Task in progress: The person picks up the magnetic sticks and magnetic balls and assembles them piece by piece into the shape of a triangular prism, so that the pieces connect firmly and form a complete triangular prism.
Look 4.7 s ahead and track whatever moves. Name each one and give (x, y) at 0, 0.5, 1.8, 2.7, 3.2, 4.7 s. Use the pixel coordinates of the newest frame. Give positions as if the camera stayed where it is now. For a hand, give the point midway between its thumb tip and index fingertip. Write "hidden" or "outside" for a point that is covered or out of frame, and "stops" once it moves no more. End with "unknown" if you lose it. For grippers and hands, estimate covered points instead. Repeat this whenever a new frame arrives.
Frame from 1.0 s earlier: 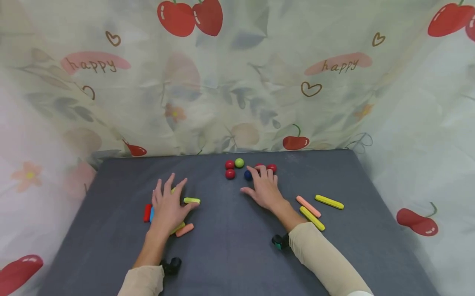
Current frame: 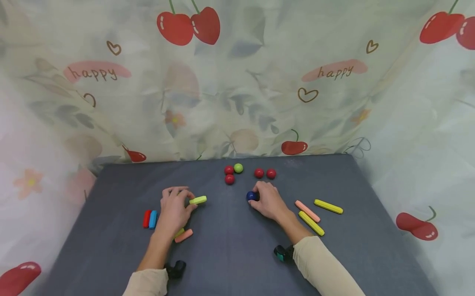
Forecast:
dark blue magnetic ball: (252, 197) (257, 205) (255, 213) stops
red magnetic ball: (230, 179) (230, 179) (230, 179) (224, 185) (222, 209) (227, 212)
short lime magnetic stick: (198, 200) (223, 205) (241, 214) stops
short lime magnetic stick: (180, 233) (180, 233) (180, 233) (180, 233) (180, 233) (182, 224)
left hand: (198, 201) (222, 206) (230, 180) (228, 184) (226, 207) (187, 218)
right hand: (250, 195) (254, 203) (252, 212) stops

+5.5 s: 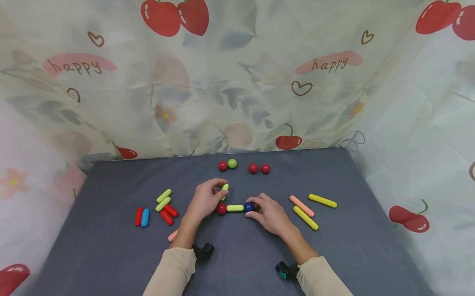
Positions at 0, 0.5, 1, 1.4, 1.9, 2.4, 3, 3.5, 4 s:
dark blue magnetic ball: (249, 207) (249, 208) (248, 209) (248, 209) (241, 219) (220, 205) stops
red magnetic ball: (221, 209) (222, 207) (220, 207) (221, 207) (222, 200) (229, 183) stops
red magnetic ball: (253, 169) (253, 169) (252, 169) (239, 182) (247, 189) (251, 195) stops
short lime magnetic stick: (235, 208) (235, 208) (235, 208) (235, 208) (232, 209) (225, 194) stops
short lime magnetic stick: (224, 192) (225, 196) (225, 196) (225, 196) (235, 195) (240, 190) stops
short pink magnetic stick: (173, 236) (173, 236) (173, 236) (173, 236) (173, 236) (173, 236) (177, 233) (230, 195) (234, 201)
left hand: (229, 186) (226, 199) (224, 201) (226, 202) (226, 199) (219, 201) (182, 230) (232, 197) (236, 200)
right hand: (246, 207) (246, 204) (250, 168) (238, 180) (242, 190) (249, 194) stops

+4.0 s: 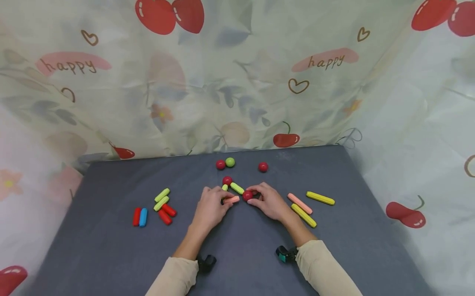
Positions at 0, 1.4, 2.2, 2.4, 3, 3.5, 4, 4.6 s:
red magnetic ball: (227, 181) (227, 181) (227, 181) (227, 181) (227, 181) (227, 181) (232, 183) (238, 185)
red magnetic ball: (247, 196) (246, 199) (246, 199) (245, 199) (247, 199) (247, 199) (246, 204) (246, 210)
red magnetic ball: (263, 167) (263, 167) (263, 167) (263, 167) (263, 166) (250, 169) (221, 189) (219, 192)
short lime magnetic stick: (237, 188) (237, 188) (237, 188) (237, 188) (237, 188) (237, 188) (239, 192) (242, 197)
short red magnetic stick: (165, 217) (166, 221) (217, 197) (217, 198) stops
left hand: (234, 198) (172, 216) (220, 194) (222, 198) stops
right hand: (246, 194) (245, 197) (245, 197) (245, 198) (260, 163) (248, 168) (221, 188) (235, 180)

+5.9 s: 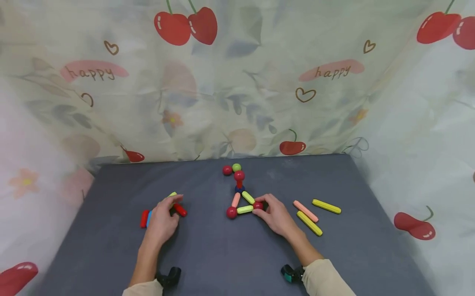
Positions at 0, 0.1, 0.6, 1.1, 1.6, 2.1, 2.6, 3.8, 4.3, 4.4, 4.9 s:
red magnetic ball: (258, 206) (258, 206) (258, 206) (258, 206) (258, 206) (258, 206) (258, 206) (258, 206) (260, 195) (261, 194) (242, 183)
red magnetic ball: (232, 212) (232, 212) (232, 212) (232, 212) (232, 212) (232, 212) (232, 212) (232, 212) (245, 216) (245, 216) (251, 205)
red magnetic ball: (239, 176) (239, 176) (239, 176) (239, 176) (239, 176) (239, 176) (239, 176) (239, 176) (235, 179) (234, 178) (225, 190)
red magnetic ball: (227, 170) (227, 170) (227, 170) (227, 170) (227, 170) (228, 170) (218, 165) (235, 200) (254, 203) (254, 203) (258, 191)
short lime magnetic stick: (248, 197) (248, 197) (248, 197) (248, 197) (248, 197) (248, 197) (248, 197) (248, 197) (248, 193) (247, 193) (235, 192)
short lime magnetic stick: (245, 210) (245, 210) (245, 210) (245, 210) (245, 210) (245, 210) (245, 210) (245, 210) (246, 202) (246, 201) (247, 193)
short red magnetic stick: (239, 183) (239, 183) (239, 183) (239, 183) (239, 183) (239, 183) (239, 183) (239, 183) (235, 187) (235, 187) (227, 198)
short red magnetic stick: (180, 210) (180, 210) (201, 199) (233, 206) (233, 208) (233, 208) (233, 208) hidden (249, 210) (248, 211) (254, 199)
left hand: (183, 202) (181, 204) (206, 199) (236, 205) (220, 182) (230, 168) (222, 165) (237, 197) (232, 184) (236, 184) (230, 199)

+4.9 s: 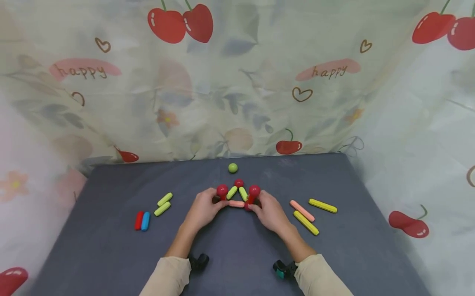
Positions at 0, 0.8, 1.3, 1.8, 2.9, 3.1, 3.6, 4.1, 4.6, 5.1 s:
long pink magnetic stick: (302, 210) (300, 209) (298, 208) (282, 189) (236, 192) (234, 194) (236, 196) stops
left hand: (227, 199) (226, 198) (226, 198) (226, 199) (226, 198) (226, 199) (226, 198) (227, 198) (177, 194) (165, 205)
right hand: (249, 202) (274, 195) (295, 203) (277, 184) (235, 192) (232, 192) (234, 188) (244, 200) stops

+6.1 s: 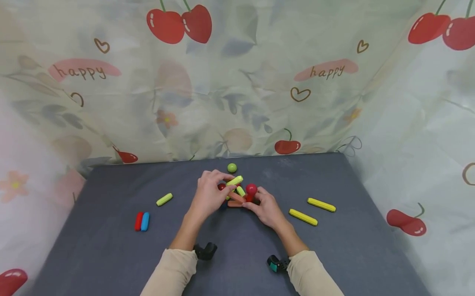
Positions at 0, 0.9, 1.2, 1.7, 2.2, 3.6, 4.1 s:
dark blue magnetic ball: (222, 205) (222, 205) (228, 202) (237, 198) (245, 194) hidden hidden
red magnetic ball: (235, 183) (235, 183) (248, 196) (250, 209) (239, 219) (229, 210) (239, 205)
red magnetic ball: (221, 187) (221, 187) (225, 182) (236, 176) (247, 182) (254, 188) (266, 184)
red magnetic ball: (252, 189) (252, 189) (238, 206) (224, 200) (220, 190) (230, 173) (243, 168)
short lime magnetic stick: hidden hidden (240, 197) (241, 198) (242, 206) (240, 203) (252, 199)
short lime magnetic stick: (240, 191) hidden hidden (236, 209) (230, 209) (231, 194) (242, 189)
short pink magnetic stick: (235, 204) (235, 204) (228, 207) (230, 202) (233, 198) (240, 193) (252, 188)
short red magnetic stick: (222, 197) (222, 197) (223, 191) (235, 190) (246, 190) (252, 196) (264, 192)
short red magnetic stick: (249, 197) (249, 201) (236, 215) (223, 209) (221, 198) (231, 182) (243, 177)
long pink magnetic stick: (237, 197) (237, 197) (229, 203) (231, 198) (233, 194) (241, 188) (253, 183)
short lime magnetic stick: (235, 181) (236, 191) (231, 194) (230, 187) (234, 186) (242, 179) (255, 175)
short lime magnetic stick: (164, 199) (164, 199) (164, 199) (164, 199) (164, 199) (228, 201) (240, 197)
left hand: (236, 182) (224, 205) (230, 204) (224, 205) (218, 195) (231, 198) (224, 181)
right hand: (244, 201) (243, 205) (245, 203) (248, 206) (248, 191) (251, 197) (262, 194)

